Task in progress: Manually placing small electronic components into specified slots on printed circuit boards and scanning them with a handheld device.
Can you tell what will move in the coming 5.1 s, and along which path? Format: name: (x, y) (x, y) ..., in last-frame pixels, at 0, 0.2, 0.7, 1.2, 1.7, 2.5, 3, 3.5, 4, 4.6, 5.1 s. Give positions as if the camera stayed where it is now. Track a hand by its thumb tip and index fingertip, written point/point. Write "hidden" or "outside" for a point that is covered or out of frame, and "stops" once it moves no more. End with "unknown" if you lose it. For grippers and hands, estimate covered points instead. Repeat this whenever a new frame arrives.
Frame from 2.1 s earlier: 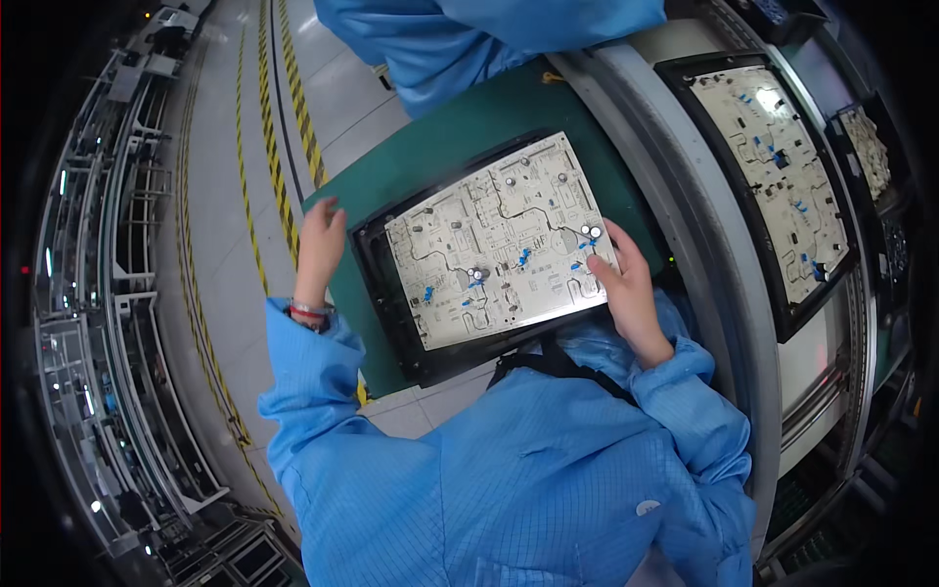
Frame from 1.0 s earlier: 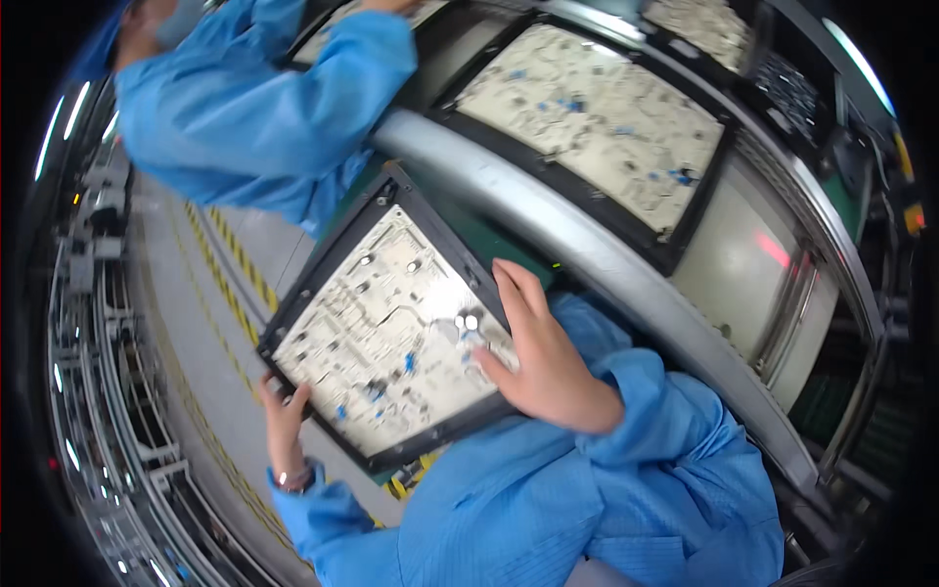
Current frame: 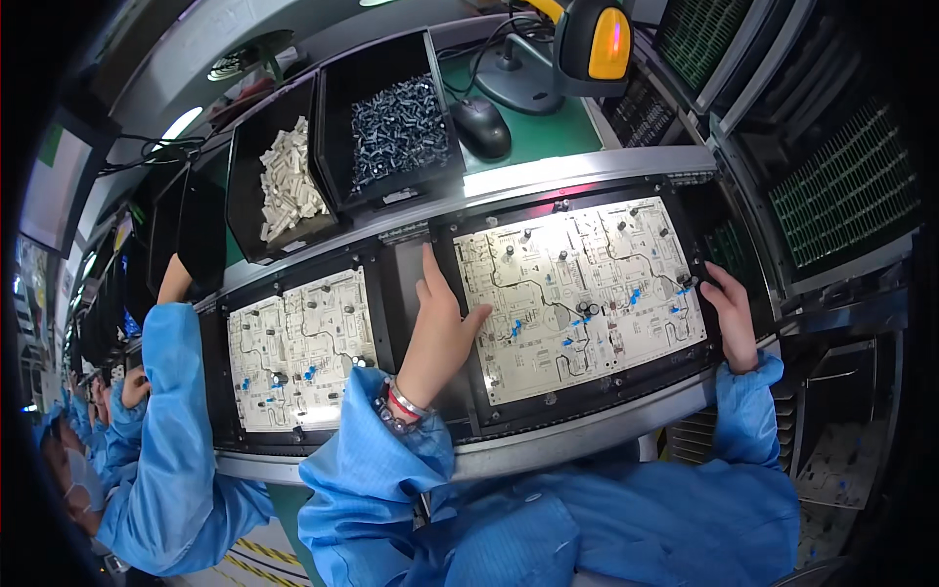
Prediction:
cream printed circuit board: (581, 298) (579, 290) (570, 291) (589, 283) (576, 285) (566, 298) (565, 294) (545, 292) stops
black board carrier tray: (581, 302) (577, 296) (572, 295) (602, 285) (578, 292) (564, 303) (560, 302) (515, 318) stops
small white connector: hidden hidden hidden hidden hidden hidden hidden hidden (344, 174) (455, 285) (461, 295)
left hand: (482, 306)/(421, 241) (476, 308)/(428, 236) (483, 429)/(516, 366) (474, 390)/(500, 350) (457, 249)/(473, 216) (449, 261)/(466, 232) (452, 262)/(467, 233) (342, 189)/(341, 180) (338, 173)/(338, 168) (450, 295)/(462, 269) (454, 306)/(467, 278)
right hand: (702, 282)/(699, 262) (704, 286)/(714, 251) (631, 376)/(612, 364) (714, 318)/(705, 287) (702, 325)/(690, 316) (595, 194)/(580, 177) (647, 180)/(651, 182) (439, 157)/(434, 151) (423, 130)/(421, 123) (528, 345)/(505, 340) (528, 342)/(505, 327)

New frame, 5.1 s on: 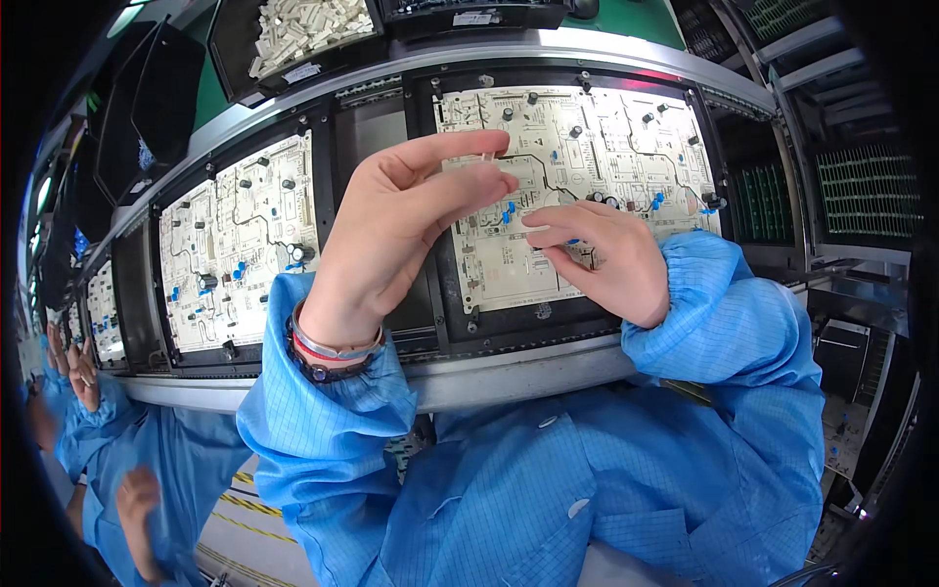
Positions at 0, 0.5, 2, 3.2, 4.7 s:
small white connector: hidden hidden hidden (361, 15) (623, 151)
small dark electronic component: (534, 248) hidden (570, 221) (570, 221) hidden
left hand: (480, 170)/(499, 139) (498, 172)/(501, 134) (512, 84)/(505, 78) (346, 17)/(351, 7) (622, 169)/(632, 156)
right hand: (555, 250)/(531, 223) (562, 271)/(522, 251) (478, 9)/(480, 9) (623, 229)/(624, 223) (828, 419)/(835, 410)

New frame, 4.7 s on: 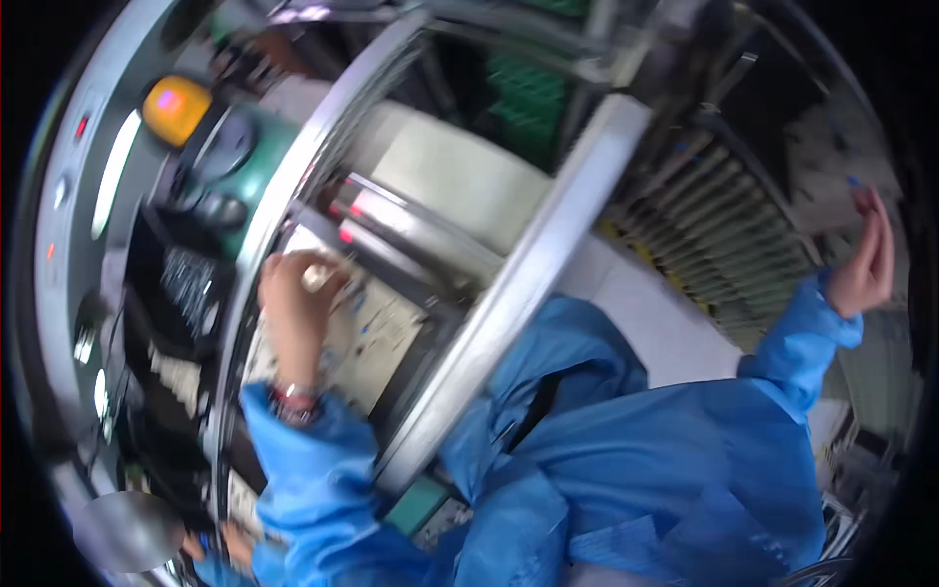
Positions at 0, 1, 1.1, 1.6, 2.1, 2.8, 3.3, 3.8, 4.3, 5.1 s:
cream printed circuit board: (836, 169) (890, 233) (877, 252) (623, 31) (300, 115) outside outside outside outside outside
black board carrier tray: (445, 522) (445, 522) (445, 522) (445, 522) (510, 520) (319, 360) (396, 197) (395, 179) (381, 196) (379, 187)
left hand: (336, 279)/(324, 266) (445, 311)/(418, 318) (431, 326)/(403, 343) (343, 563)/(338, 554) (454, 565)/(466, 571) (200, 421)/(171, 410) (250, 63)/(247, 81) (268, 37)/(261, 63) (252, 70)/(252, 84) (253, 73)/(255, 90)
right hand: (873, 216)/(874, 190) (858, 298)/(867, 307) (846, 268)/(863, 269) (630, 68)/(671, 23) (445, 92)/(478, 14) (763, 46)/(772, 7) unknown

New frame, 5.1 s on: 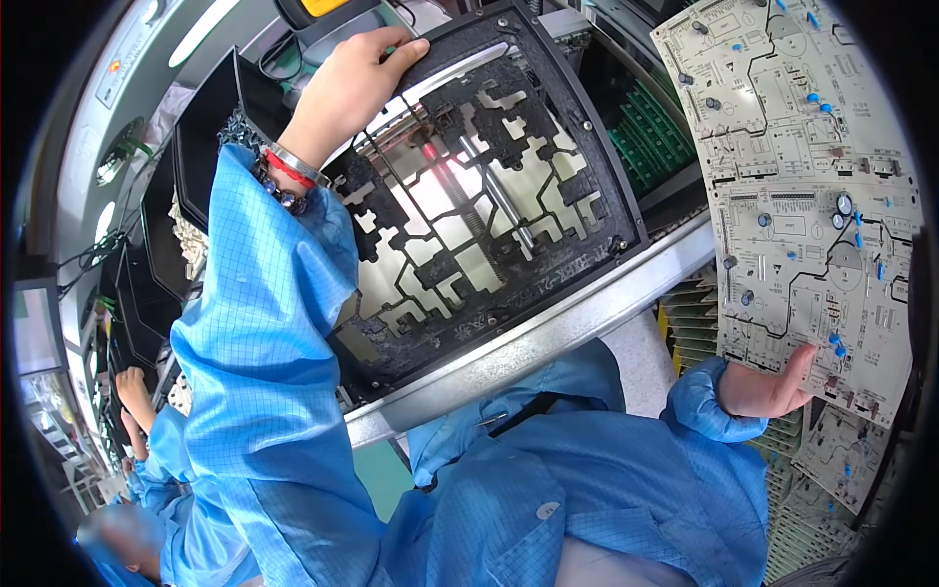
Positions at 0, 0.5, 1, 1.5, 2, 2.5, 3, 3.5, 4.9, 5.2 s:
cream printed circuit board: (800, 188) (803, 188) (799, 173) (701, 199) (552, 275) (514, 193) (511, 207) (485, 233) (474, 240) (455, 251)
black board carrier tray: (467, 203) (463, 222) (478, 238) (428, 276) (428, 276) (428, 276) (428, 276) (428, 276) (470, 247) (450, 261)
left hand: (421, 46)/(407, 53) (421, 94)/(413, 91) (442, 147)/(445, 117) (551, 204)/(594, 194) (405, 231)/(442, 217) (198, 325)/(233, 250) unknown
right hand: (806, 348)/(842, 336) (806, 349)/(838, 341) (797, 351)/(819, 317) (779, 276)/(729, 218) (751, 189)/(715, 144) (703, 181)/(686, 144) (680, 194)/(673, 156) (651, 234)/(659, 174) (528, 78)/(538, 73) (487, 109)/(485, 93)

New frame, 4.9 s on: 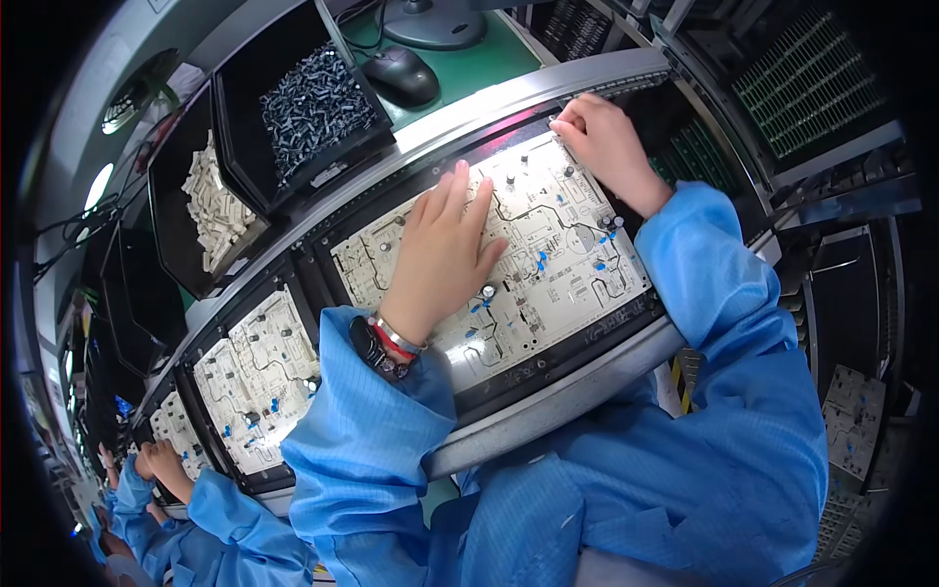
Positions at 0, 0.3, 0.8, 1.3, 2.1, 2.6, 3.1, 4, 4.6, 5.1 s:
cream printed circuit board: (496, 264) (483, 268) (470, 270) (466, 274) (456, 262) (461, 264) (453, 265) (442, 281) stops
black board carrier tray: (496, 270) (480, 279) (463, 284) (456, 297) (456, 277) (464, 275) (455, 271) (444, 287) stops
left hand: (499, 240)/(488, 183) (480, 241)/(474, 194) (339, 267)/(326, 231) (335, 322)/(335, 286) (394, 414)/(399, 400) (510, 370)/(545, 329) (546, 358)/(574, 312) (267, 230)/(269, 205) (240, 196)/(239, 193) (294, 294)/(304, 269)
right hand: (557, 123)/(565, 120) (522, 149)/(520, 134) (435, 185)/(442, 177) (515, 373)/(477, 357) (526, 342)/(501, 337) (623, 324)/(602, 292) (602, 308)/(595, 293) (371, 111)/(363, 112) (361, 89)/(345, 90) (428, 328)/(413, 326)

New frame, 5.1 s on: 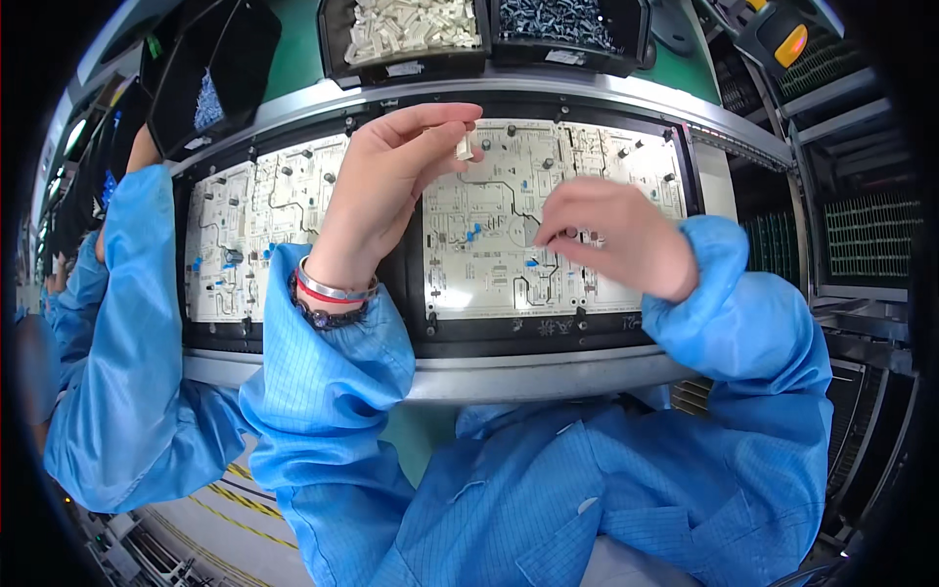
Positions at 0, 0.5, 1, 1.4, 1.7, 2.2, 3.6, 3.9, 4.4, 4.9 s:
small white connector: (465, 147) (475, 141) (473, 118) (481, 129) hidden hidden hidden hidden hidden hidden
small white connector: hidden hidden hidden hidden hidden hidden (467, 12) (558, 52) (625, 132) hidden
small dark electronic component: (537, 245) (501, 275) (499, 267) (515, 254) (515, 254) (515, 254) (515, 254) (515, 254) hidden hidden
small dark electronic component: hidden hidden hidden hidden hidden hidden (629, 170) (621, 265) (616, 264) hidden
left hand: (456, 123)/(474, 112) (468, 147)/(476, 130) (466, 128)/(472, 114) (486, 142)/(478, 116) (559, 202)/(577, 148) (551, 209)/(568, 168) outside/(459, 1) (549, 52)/(555, 39) (619, 141)/(622, 122) (655, 207)/(662, 187)
right hand: (557, 239)/(550, 228) (514, 275)/(511, 265) (513, 270)/(509, 264) (565, 204)/(526, 185) (669, 21)/(656, 12) outside (638, 178)/(629, 163) (627, 264)/(624, 253) (627, 264)/(617, 255) (726, 165)/(715, 144)

